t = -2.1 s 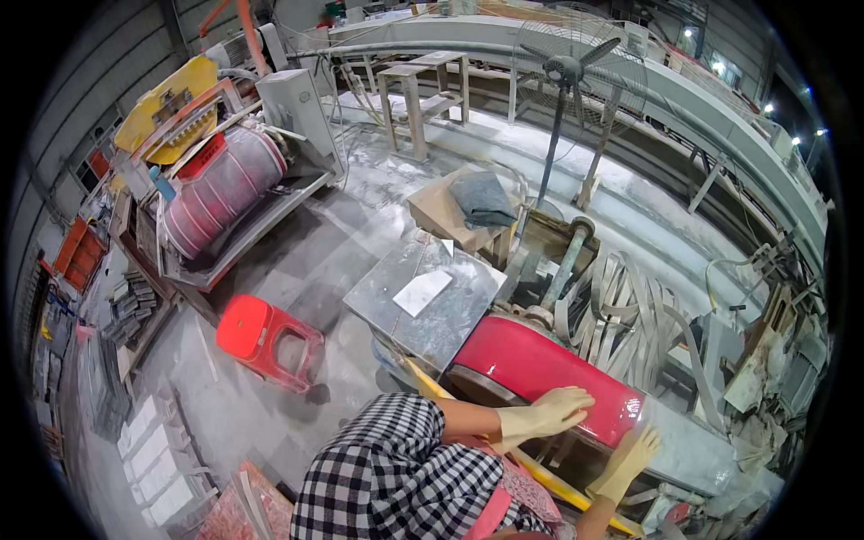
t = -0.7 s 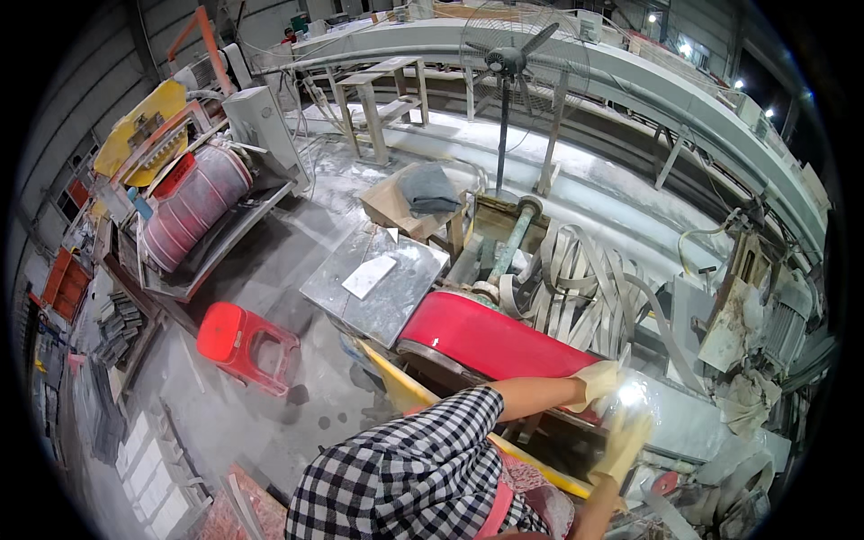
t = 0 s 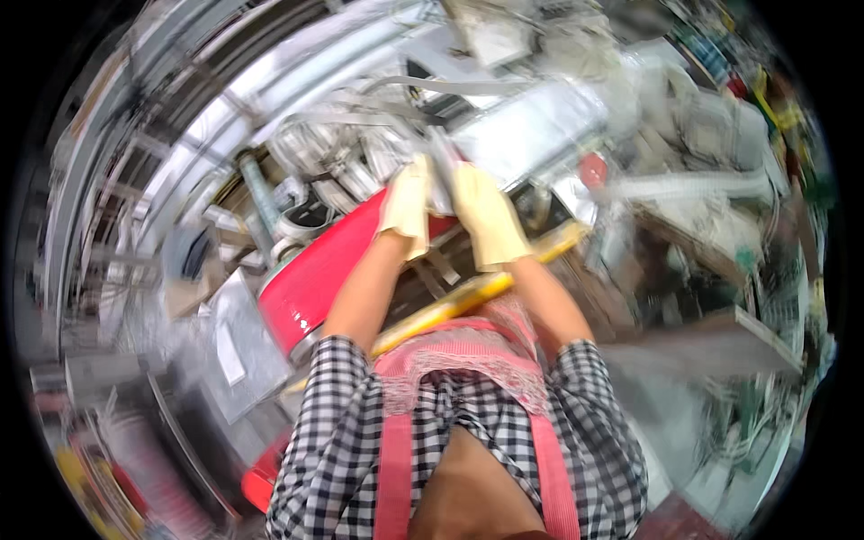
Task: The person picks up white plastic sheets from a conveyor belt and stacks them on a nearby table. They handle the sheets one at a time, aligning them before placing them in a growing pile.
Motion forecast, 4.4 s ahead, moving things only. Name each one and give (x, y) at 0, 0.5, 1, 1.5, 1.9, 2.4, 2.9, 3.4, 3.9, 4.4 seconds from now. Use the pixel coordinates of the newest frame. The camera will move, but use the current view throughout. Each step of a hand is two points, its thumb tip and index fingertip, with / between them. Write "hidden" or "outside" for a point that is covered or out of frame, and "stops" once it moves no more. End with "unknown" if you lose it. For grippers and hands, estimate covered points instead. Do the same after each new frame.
white marble tile: (440, 169) (413, 168) (414, 142) (420, 179) (403, 165) (460, 160) (630, 411) (613, 419) (630, 421) (631, 420)
left hand: (418, 154)/(438, 170) (433, 166)/(415, 178) (411, 142)/(419, 165) (419, 144)/(410, 161) (414, 135)/(398, 144) (462, 142)/(458, 133) (619, 397)/(630, 384) (620, 395)/(620, 402) (638, 402)/(647, 397) (639, 409)/(625, 411)
right hand: (453, 188)/(461, 178) (459, 174)/(472, 142) (418, 173)/(418, 172) (478, 201)/(472, 186) (529, 297)/(531, 281) (579, 434)/(575, 423) (583, 460)/(580, 450) (584, 441)/(579, 432) (606, 421)/(593, 422) (605, 421)/(604, 423)

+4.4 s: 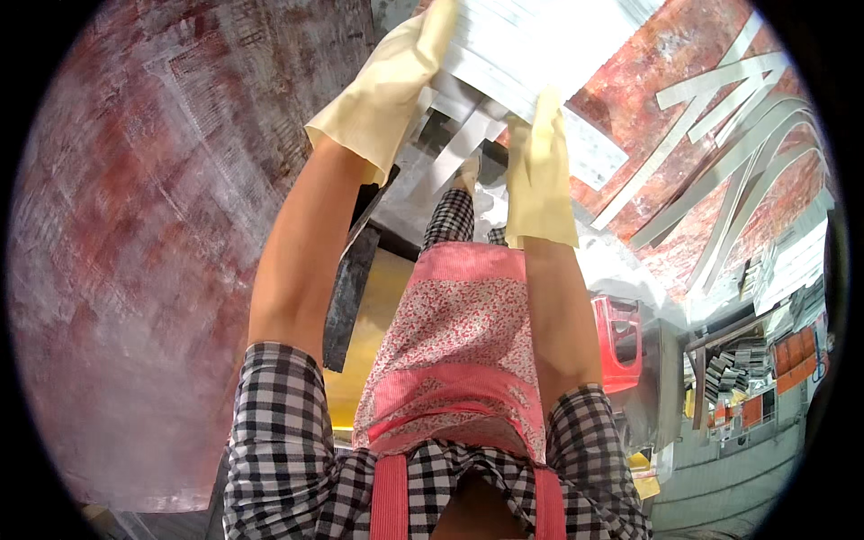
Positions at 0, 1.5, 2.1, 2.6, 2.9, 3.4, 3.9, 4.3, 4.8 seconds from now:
white marble tile: (483, 77) (478, 87) (458, 123) (464, 107) (457, 105) (415, 96) stops
left hand: outside/(485, 11) (411, 57)/(418, 40) (407, 94)/(398, 92) (422, 71)/(406, 44) (425, 74)/(404, 59) (379, 72)/(357, 58) (511, 151)/(494, 123) (448, 187)/(458, 178) (445, 175)/(448, 160)
right hand: (513, 113)/(529, 89) (519, 126)/(532, 143) (489, 150)/(496, 162) (508, 135)/(492, 150) (475, 134)/(476, 114) (572, 167)/(559, 148) (574, 170)/(612, 133) (561, 178)/(604, 137) (592, 181)/(608, 156)

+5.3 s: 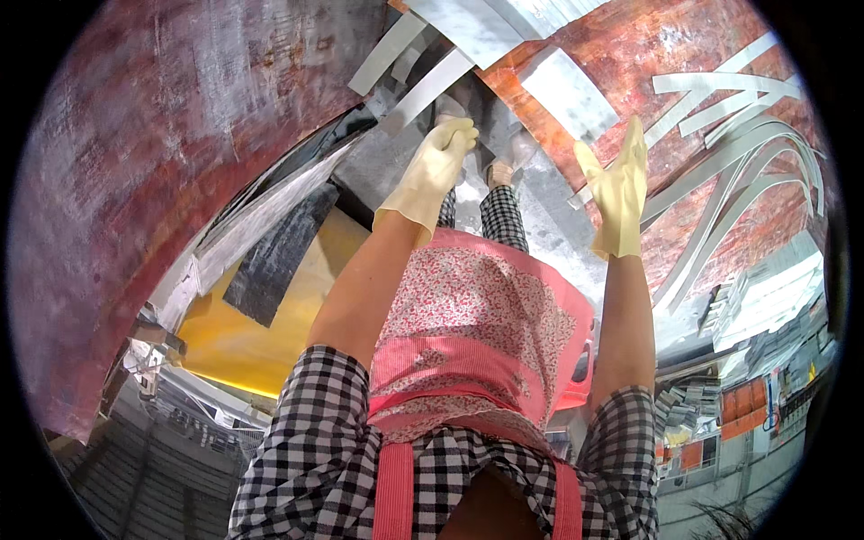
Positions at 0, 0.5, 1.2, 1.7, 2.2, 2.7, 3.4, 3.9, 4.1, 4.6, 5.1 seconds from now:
small stack of white marble tiles: (568, 94) (568, 94) (568, 94) (564, 104) (586, 95) (566, 160) (502, 49) (498, 56) (499, 47) (514, 51) (495, 18)
left hand: (464, 132)/(467, 126) (468, 105)/(469, 100) (496, 119)/(488, 84) (528, 98)/(551, 39) (547, 94)/(570, 45) (533, 153)/(540, 123) (472, 39)/(469, 16) outside/(394, 19) (440, 38)/(465, 55) (484, 18)/(483, 29) (506, 67)/(519, 50)
right hand: (579, 143)/(633, 118) (582, 120)/(626, 97) (570, 146)/(629, 120) (560, 150)/(611, 109) (583, 128)/(604, 104) (585, 190)/(578, 157) (539, 92)/(530, 70) (534, 101)/(526, 95) (538, 87)/(524, 81) (567, 108)/(572, 106) (511, 91)/(541, 13)

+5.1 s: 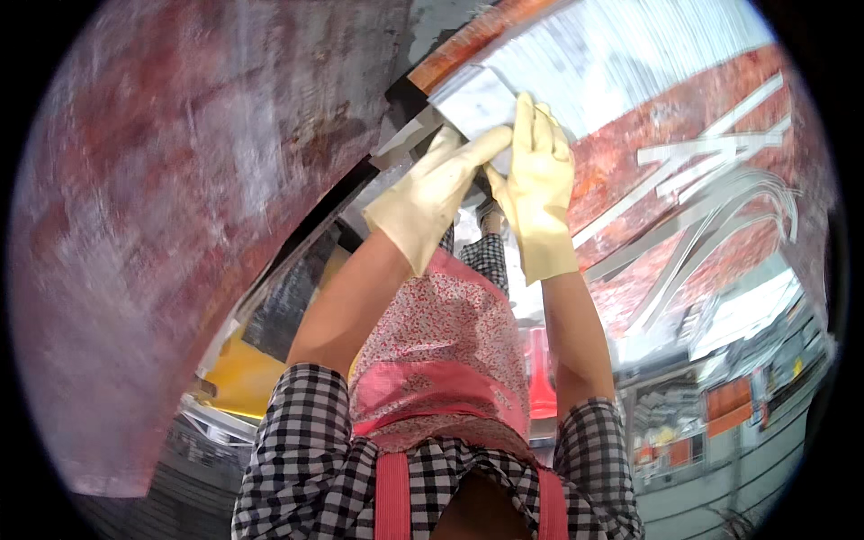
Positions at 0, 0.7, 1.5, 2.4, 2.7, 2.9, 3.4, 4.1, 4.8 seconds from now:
small stack of white marble tiles: (479, 105) (493, 114) (546, 230) (612, 225) (569, 222) (569, 219) (551, 195) (556, 187) (543, 197)
white marble tile: hidden hidden hidden (481, 188) (504, 136) (495, 132) (496, 129) (493, 125) (521, 135)
left hand: (485, 156)/(499, 131) (483, 164)/(503, 128) (564, 221)/(546, 187) (480, 167)/(476, 142) (475, 94)/(478, 81) (476, 91)/(469, 99) (472, 116)/(463, 137) (447, 172)/(479, 164) (418, 43)/(413, 50)
right hand: (490, 164)/(523, 96) (568, 133)/(588, 55) (530, 273)/(555, 208) (581, 241)/(609, 219) (548, 243)/(565, 210) (550, 240)/(566, 207) (541, 204)/(530, 189) (544, 204)/(538, 185) (556, 198)/(521, 183)

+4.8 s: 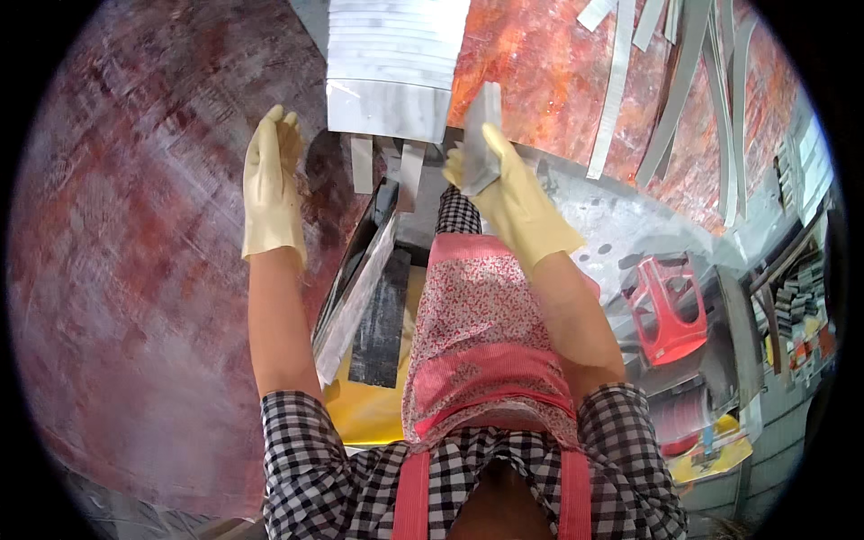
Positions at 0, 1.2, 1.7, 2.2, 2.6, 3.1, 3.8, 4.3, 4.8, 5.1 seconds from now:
small stack of white marble tiles: (482, 135) (560, 163) (580, 183) (593, 194) (533, 271) (525, 361) (663, 360) (629, 364) (544, 360) (529, 367)
white marble tile: (386, 111) (386, 111) (369, 100) (356, 117) stops
left hand: (267, 115)/(289, 109) (313, 162)/(358, 159) (324, 87)/(348, 85) (385, 245)/(391, 248) (438, 309)/(441, 281) (532, 387)/(555, 362) (663, 365)/(675, 341) (635, 388)/(648, 366) (542, 389)/(564, 367) (531, 386)/(547, 376)
right hand: (489, 128)/(472, 133) (582, 170)/(555, 156) (607, 196)/(576, 179) (609, 198)/(581, 189) (545, 290)/(528, 260) (537, 380)/(534, 336) (669, 392)/(687, 347) (669, 354)/(657, 344) (549, 354)/(533, 321) (534, 372)/(526, 340)

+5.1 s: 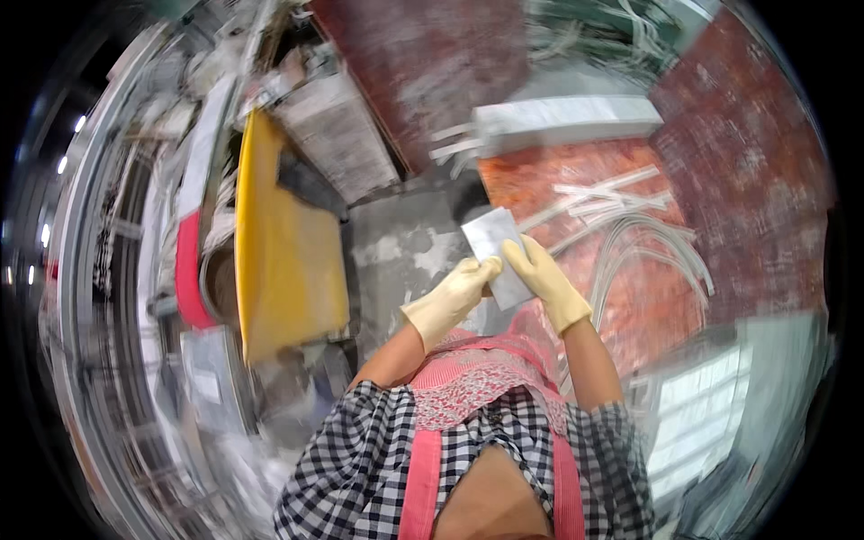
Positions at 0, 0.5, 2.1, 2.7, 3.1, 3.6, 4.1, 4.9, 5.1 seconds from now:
small stack of white marble tiles: (501, 256) (502, 233) (553, 170) (570, 165) stops
short white strip: (607, 196) (607, 196) (607, 196) (592, 194) (588, 191) (598, 188) (595, 182) (588, 188) (596, 186)
long white strip: (574, 200) (574, 200) (574, 200) (587, 209) (593, 199) (586, 207) (596, 195) (604, 181) (612, 176)
long curved grey-white strip: (619, 231) (619, 231) (619, 231) (619, 231) (619, 231) (619, 231) (619, 231) (632, 220) (639, 214)
left hand: (503, 259)/(512, 272) (502, 233)/(500, 243) (552, 174)/(545, 155) (573, 203)/(573, 186) (559, 198)/(561, 190) (570, 200)/(568, 208) (568, 201)/(565, 211) (572, 203)/(565, 215) (577, 198)/(573, 213)
right hand: (511, 249)/(506, 243) (633, 321)/(624, 320) (580, 276)/(570, 282) (552, 238)/(556, 243) (553, 228)/(546, 234) (561, 223)/(551, 223) (577, 218)/(564, 225) (611, 244)/(613, 244) (615, 240)/(612, 235)

